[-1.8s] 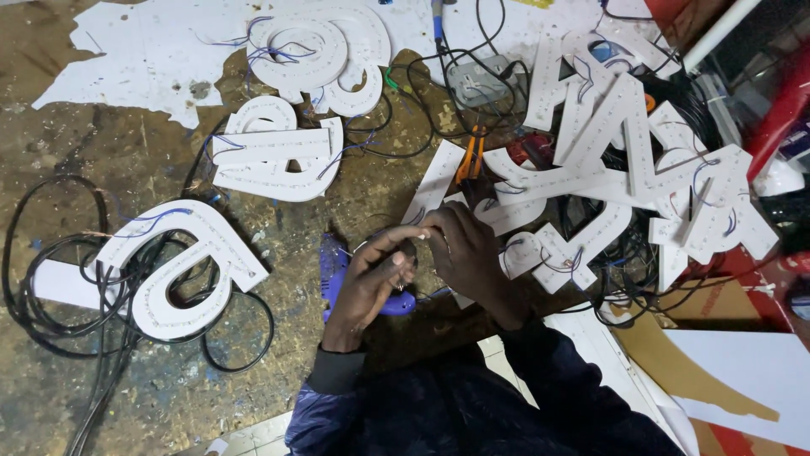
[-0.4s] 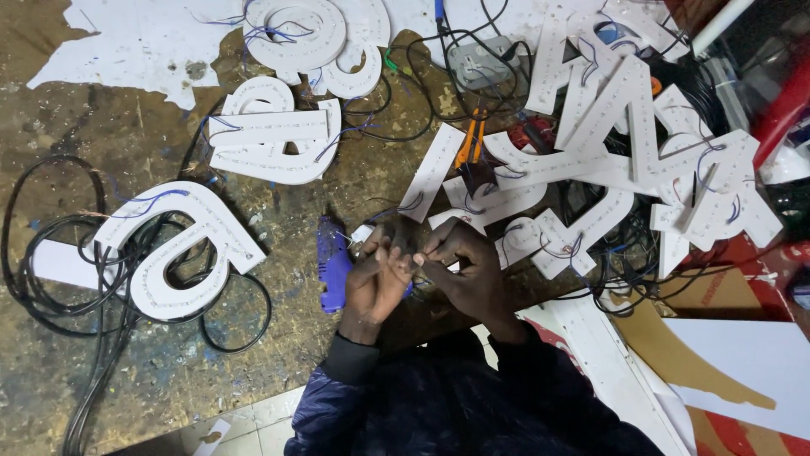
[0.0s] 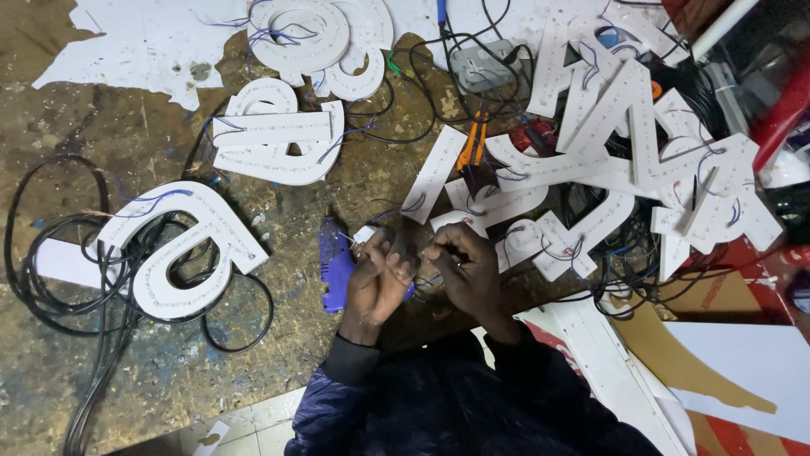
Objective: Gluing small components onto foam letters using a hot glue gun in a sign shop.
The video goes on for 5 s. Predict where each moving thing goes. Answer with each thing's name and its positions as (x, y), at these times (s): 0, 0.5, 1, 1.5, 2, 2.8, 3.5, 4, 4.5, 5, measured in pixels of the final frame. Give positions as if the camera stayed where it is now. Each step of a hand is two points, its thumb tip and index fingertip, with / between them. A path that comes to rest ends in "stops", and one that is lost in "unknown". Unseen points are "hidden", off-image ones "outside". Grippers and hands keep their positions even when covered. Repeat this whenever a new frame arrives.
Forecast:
blue hot glue gun: (337, 266) (337, 266) (337, 266) (337, 266) (337, 266) (352, 279) (347, 248) (411, 204) (399, 177) (384, 174)
crumpled white paper scrap: (364, 234) (364, 234) (364, 234) (364, 234) (364, 234) (364, 234) (364, 234) (364, 234) (368, 221) (347, 207)
left hand: (377, 252)/(381, 248) (386, 244)/(387, 246) (397, 240)/(396, 234) (396, 244)/(400, 251) (406, 245)/(414, 245) (338, 238)/(332, 236) (289, 261)/(268, 268) (315, 244)/(309, 240) (350, 225)/(340, 217) (345, 207)/(343, 205)
right hand: (428, 244)/(439, 249) (442, 228)/(439, 259) (445, 239)/(428, 244) (423, 246)/(426, 243) (425, 236)/(426, 227) (382, 270)/(376, 247) (366, 280)/(365, 236) (405, 248)/(408, 209) (383, 218)/(391, 185) (382, 215)/(382, 192)

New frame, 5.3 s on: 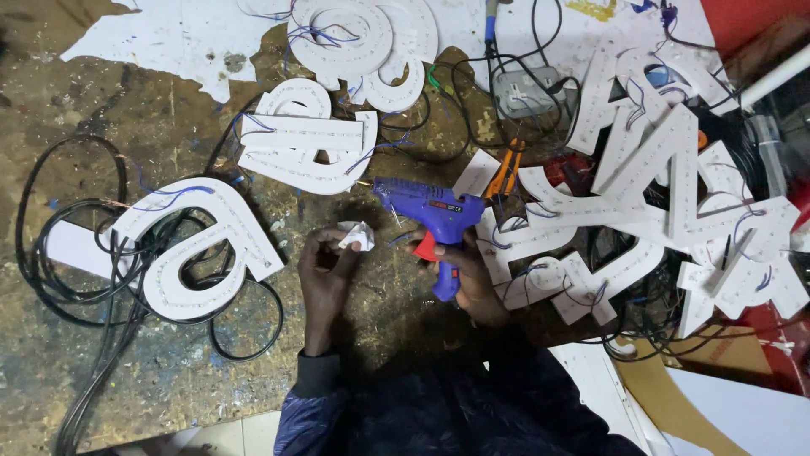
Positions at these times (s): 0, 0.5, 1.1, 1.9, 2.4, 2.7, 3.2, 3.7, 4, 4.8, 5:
blue hot glue gun: (435, 213) (434, 217) (420, 203) (401, 190) (403, 192) (401, 193) (402, 195) (405, 195) (413, 192) (440, 186) (440, 187)
crumpled white paper scrap: (357, 236) (363, 246) (368, 257) stops
straight white foam letter l: (301, 133) (301, 133) (301, 133) (301, 133) (301, 133) (301, 133) (301, 133) (301, 133) (301, 133) (326, 167) (330, 167)
white foam letter e: (300, 157) (300, 157) (300, 157) (300, 157) (300, 157) (300, 157) (300, 157) (300, 157) (300, 157) (314, 180) (312, 176)
left hand: (356, 240)/(343, 236) (391, 263)/(394, 250) (326, 233)/(339, 250) (317, 202)/(319, 207) (322, 200)/(323, 207) (326, 203)/(326, 208) (314, 198)/(327, 209) (327, 203)/(329, 210) (322, 205)/(329, 202) (352, 236)/(348, 187) (335, 216)/(335, 177)
right hand: (429, 248)/(427, 219) (425, 245)/(430, 225) (407, 232)/(414, 213) (404, 209)/(405, 218) (401, 218)/(407, 215) (398, 219)/(404, 201) (400, 221)/(406, 202) (404, 217)/(408, 197) (411, 216)/(417, 201) (427, 205)/(425, 220) (431, 210)/(430, 216)

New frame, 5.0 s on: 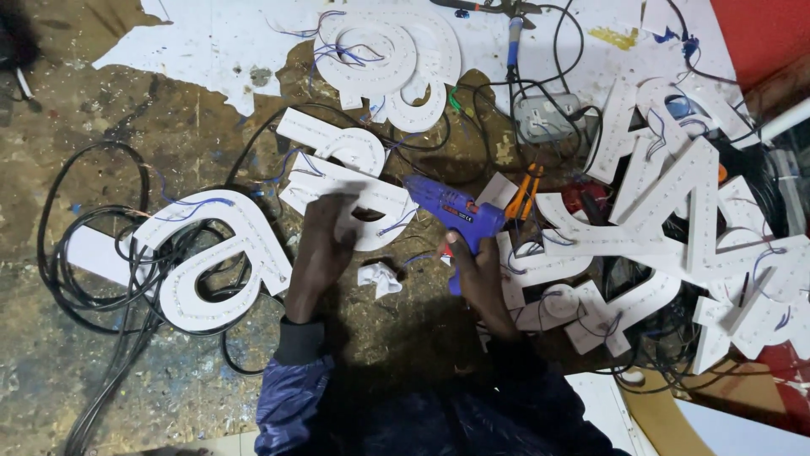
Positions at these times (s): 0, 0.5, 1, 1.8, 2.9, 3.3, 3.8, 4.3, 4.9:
blue hot glue gun: (461, 214) (489, 219) (465, 253) (441, 252) (461, 258) (458, 250) (456, 254) (474, 258) (447, 253)
straight white foam letter l: (349, 186) (344, 170) (307, 205) (333, 220) (322, 223) (322, 223) (327, 220) (349, 219) (346, 234)
white foam letter e: (342, 206) (353, 189) stops
left hand: (352, 235)/(355, 198) (351, 186)/(356, 146) (293, 190)/(291, 175) (315, 214)/(315, 198) (284, 222)/(296, 203) (288, 220)/(300, 203) (267, 240)/(292, 194) (278, 242)/(331, 184) (334, 234)/(393, 198)
right hand: (450, 235)/(448, 240) (480, 243)/(465, 244) (461, 269)/(454, 275) (441, 282)/(441, 285) (453, 278)/(446, 294) (451, 274)/(455, 275) (450, 281)/(453, 284) (471, 288)/(450, 276) (446, 281)/(438, 291)

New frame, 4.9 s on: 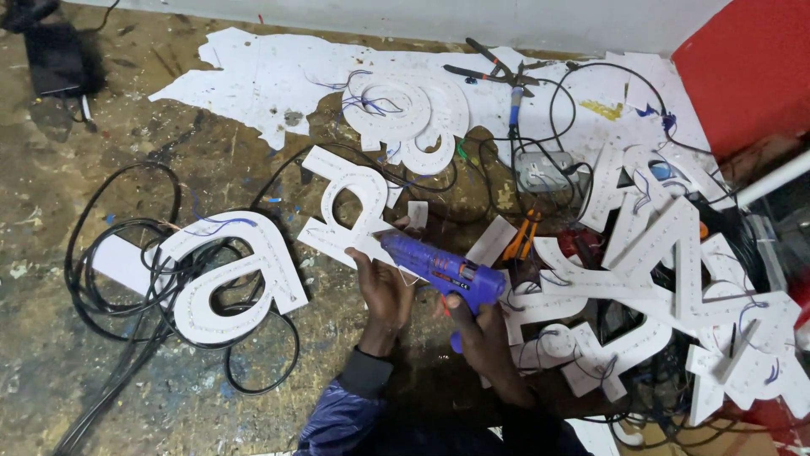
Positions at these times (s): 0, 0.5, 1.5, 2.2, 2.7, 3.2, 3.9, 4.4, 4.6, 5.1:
blue hot glue gun: (453, 274) (455, 278) (457, 288) (463, 306) (603, 333) (620, 391) (619, 413) (580, 358) (564, 342) (536, 304)
straight white foam letter l: (361, 251) (364, 250) (368, 244) (376, 251) (362, 261) (368, 322) (438, 356) (436, 343) (440, 346) (437, 350)
left hand: (351, 249)/(406, 221) (357, 250)/(404, 221) (329, 251)/(380, 218) (332, 263)/(387, 228) (286, 285)/(342, 239) (316, 366)/(341, 317) (407, 370)/(400, 357) (460, 375)/(453, 320) (439, 341)/(428, 309) (389, 296)/(400, 294)
right hand: (451, 298)/(442, 310) (454, 300)/(445, 318) (453, 313)/(455, 306) (458, 330)/(471, 321) (588, 362)/(586, 356) (587, 394)/(588, 394) (597, 435)/(585, 422) (554, 372)/(551, 373) (542, 355)/(537, 358) (518, 324)/(506, 321)

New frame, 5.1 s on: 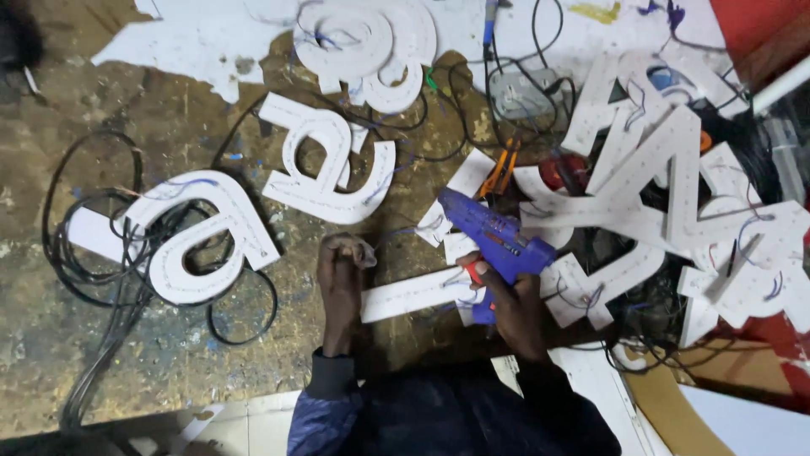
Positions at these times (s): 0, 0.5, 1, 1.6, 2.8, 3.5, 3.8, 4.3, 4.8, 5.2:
blue hot glue gun: (499, 241) (466, 240) (430, 228) (442, 222) (444, 226) (426, 210) (417, 220) (450, 208) (470, 194) (466, 198)
white foam letter e: (328, 175) (328, 175) (328, 175) (328, 175) (328, 175) (326, 173) (323, 179) (326, 179) (330, 178) (353, 177)
left hand: (346, 246)/(358, 243) (322, 234)/(313, 236) (332, 232)/(325, 227) (372, 237)/(366, 223) (374, 237)/(361, 222) (334, 222)/(318, 206) (338, 220)/(320, 206) (338, 210)/(333, 200) (352, 231)/(348, 190) (350, 239)/(365, 216)
right hand: (479, 263)/(470, 261) (449, 260)/(437, 260) (413, 254)/(409, 251) (410, 248)/(418, 249) (413, 260)/(416, 256) (406, 243)/(414, 229) (409, 234)/(413, 246) (452, 217)/(442, 229) (470, 203)/(466, 212) (473, 212)/(469, 216)

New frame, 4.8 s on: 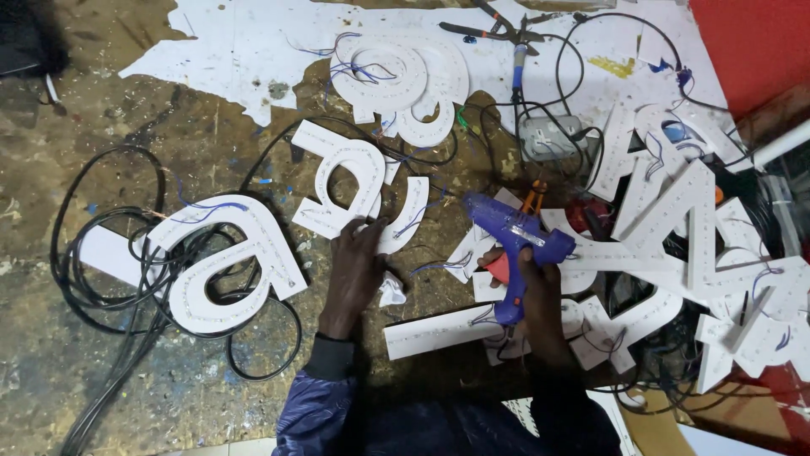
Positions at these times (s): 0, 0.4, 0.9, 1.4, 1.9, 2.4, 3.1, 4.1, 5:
blue hot glue gun: (520, 236) (513, 239) (505, 244) (504, 245) (494, 248) (482, 247) (504, 254) (513, 249) (495, 248)
white foam letter e: (363, 205) (388, 206) stops
left hand: (386, 261)/(386, 221) (384, 270)/(402, 248) (364, 240)/(355, 227) (371, 243)/(357, 229) (388, 249)/(375, 234) (443, 274)/(421, 242) (472, 287)/(475, 275) (413, 258)/(402, 242) (364, 228)/(353, 229)
right hand: (522, 246)/(512, 252) (523, 255)/(514, 255) (510, 260)/(489, 264) (515, 266)/(499, 272) (479, 264)/(483, 274) (443, 283)/(454, 268) (472, 272)/(488, 266) (490, 278)/(488, 274) (491, 260)/(488, 268)

